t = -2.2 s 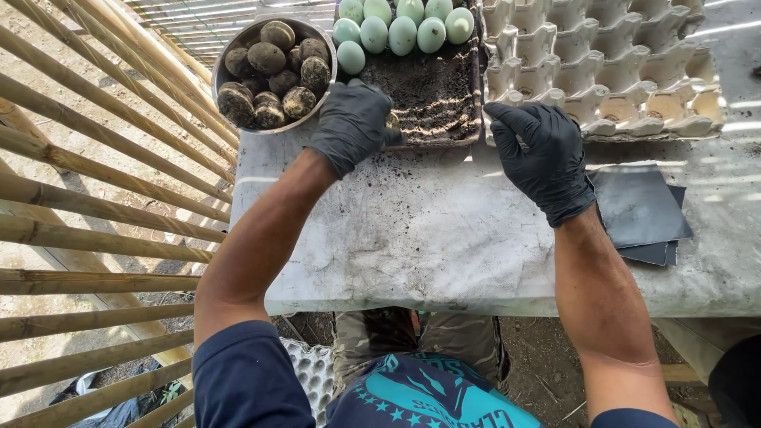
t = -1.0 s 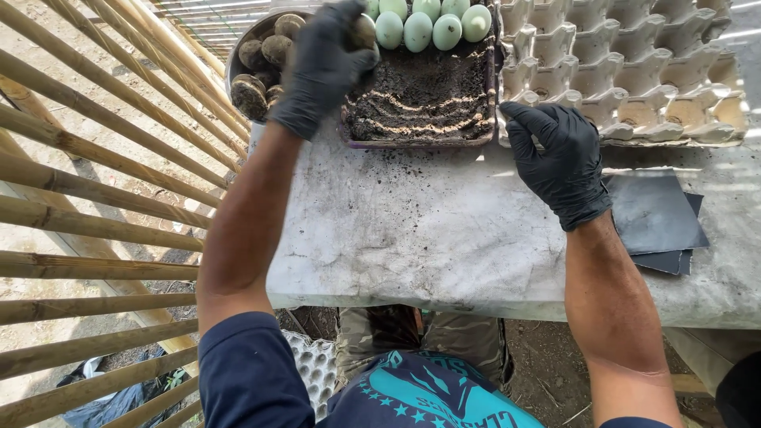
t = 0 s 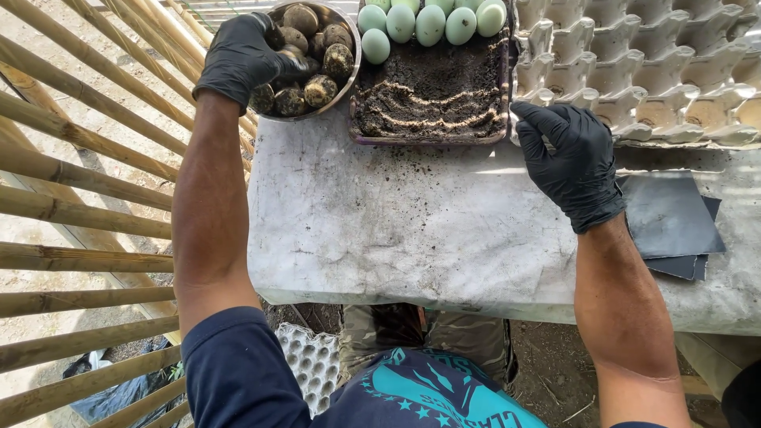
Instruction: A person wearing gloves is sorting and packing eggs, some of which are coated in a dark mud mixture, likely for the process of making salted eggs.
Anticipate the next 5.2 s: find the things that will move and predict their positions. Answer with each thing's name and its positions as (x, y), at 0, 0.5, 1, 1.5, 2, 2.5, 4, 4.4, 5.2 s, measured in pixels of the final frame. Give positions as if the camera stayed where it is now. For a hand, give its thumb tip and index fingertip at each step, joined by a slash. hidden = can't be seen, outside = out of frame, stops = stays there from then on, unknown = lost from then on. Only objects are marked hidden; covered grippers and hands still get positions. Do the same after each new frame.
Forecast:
dark mud-coated egg: (289, 56) (293, 60) (307, 65) stops
duck egg: (460, 25) (460, 25) (460, 25) (460, 25) (460, 25) (465, 29) hidden (452, 105) (450, 97)
left hand: (299, 40)/(287, 25) (317, 28)/(305, 22) (433, 70)/(430, 55) (481, 138)/(489, 102) (439, 29)/(462, 20) (454, 47)/(478, 32) (465, 101)/(454, 100) (475, 94)/(465, 91) (463, 87)/(452, 82)
right hand: (517, 121)/(517, 102) (518, 120)/(515, 101) (546, 105)/(542, 87) (566, 95)/(564, 75) (566, 97)/(563, 77) (562, 98)/(559, 79) (546, 101)/(543, 83) stops

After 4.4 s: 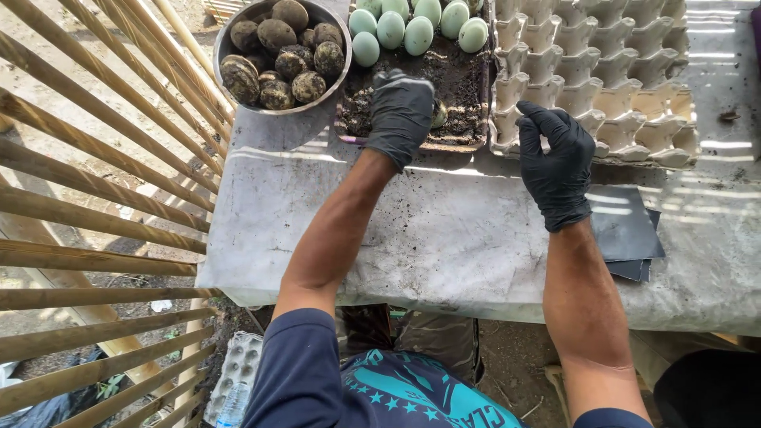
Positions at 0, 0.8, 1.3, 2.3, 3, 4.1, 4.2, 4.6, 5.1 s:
left hand: (455, 105)/(447, 102) (444, 97)/(435, 92) (448, 107)/(437, 104) (460, 109)/(448, 99) (410, 99)/(381, 112) (473, 134)/(458, 98) (470, 109)/(461, 87) (488, 109)/(496, 95) (428, 115)/(395, 95)

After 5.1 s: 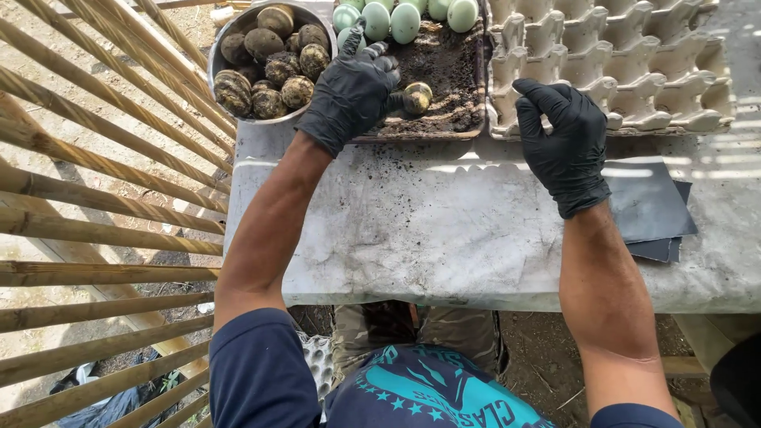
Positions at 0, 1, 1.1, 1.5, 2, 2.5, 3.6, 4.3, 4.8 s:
duck egg: (416, 97) (414, 69) (413, 70) (431, 62) (443, 85) (441, 104) (447, 49) (451, 76) hidden
left hand: (420, 106)/(385, 89) (399, 56)/(401, 47) (408, 55)/(410, 48) (434, 75)/(437, 74) (443, 80)/(442, 88) (449, 103)/(445, 97) (450, 66)/(461, 54) (443, 73)/(442, 72) (414, 90)/(419, 84)
right hand: (523, 97)/(518, 82) (520, 95)/(515, 81) (520, 94)/(516, 81) (515, 99)/(512, 84) (517, 100)/(512, 84) (513, 101)/(510, 83) (512, 99)/(509, 82) (511, 100)/(506, 83) (504, 99)/(499, 84)

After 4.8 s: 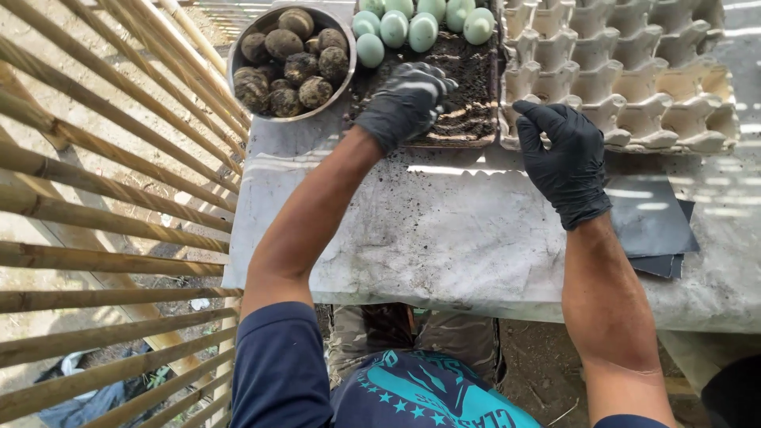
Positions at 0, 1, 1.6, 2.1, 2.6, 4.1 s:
left hand: (430, 100)/(436, 95) (426, 110)/(419, 111) (397, 86)/(421, 89) (379, 78)/(389, 71) (391, 99)/(401, 99) (435, 85)/(452, 83)
right hand: (521, 117)/(517, 102) (507, 115)/(498, 100) (499, 134)/(488, 122) (506, 131)/(498, 120) (506, 132)/(496, 120) (505, 124)/(501, 112)

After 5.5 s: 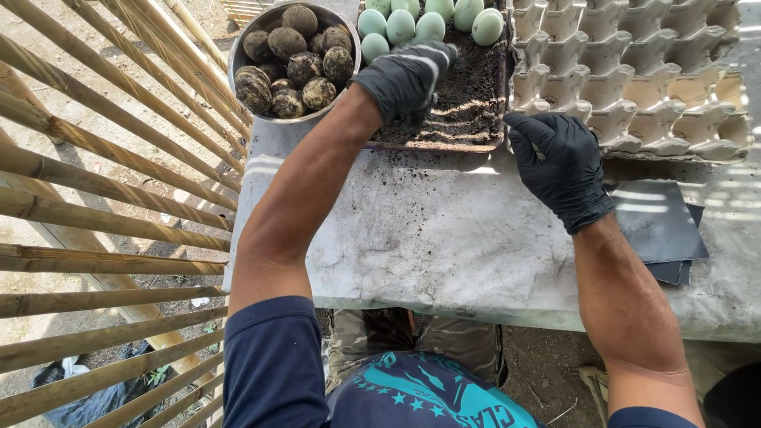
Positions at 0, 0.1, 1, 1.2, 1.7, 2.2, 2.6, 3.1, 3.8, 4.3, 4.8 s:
duck egg: hidden hidden (421, 101) (438, 86) (428, 103) (404, 100) (385, 104) (408, 99) (443, 92) (428, 113) (432, 116)
left hand: (439, 73)/(456, 70) (433, 67)/(447, 57) (411, 101)/(404, 103) (418, 100)/(415, 102) (439, 97)/(424, 94) (392, 78)/(400, 79) (379, 99)/(382, 104) (425, 96)/(433, 78) (444, 68)/(447, 72) (423, 84)/(426, 89) (396, 73)/(393, 70)

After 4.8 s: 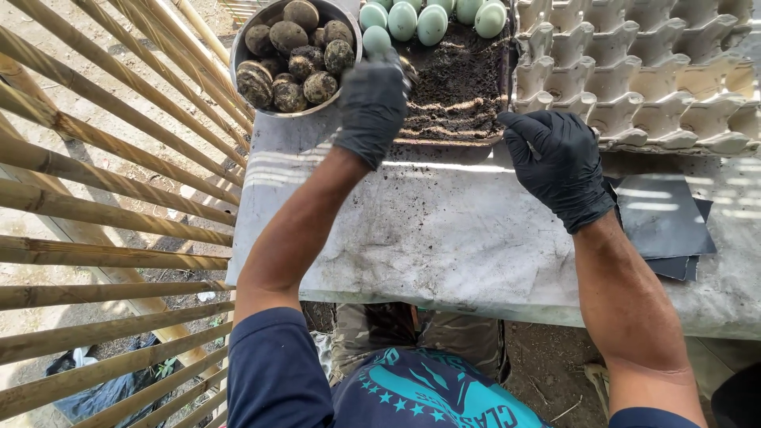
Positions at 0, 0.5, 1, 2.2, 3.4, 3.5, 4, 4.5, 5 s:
duck egg: (433, 108) (437, 111) (441, 114) (439, 81) (428, 85) (431, 86) (428, 85) stops
left hand: (397, 65)/(393, 62) (435, 94)/(438, 94) (442, 116)/(429, 115) (432, 89)/(432, 95) (443, 64)/(425, 69) (445, 73)/(433, 78) (424, 68)/(435, 83) (427, 98)/(422, 92) (416, 34)/(428, 29)

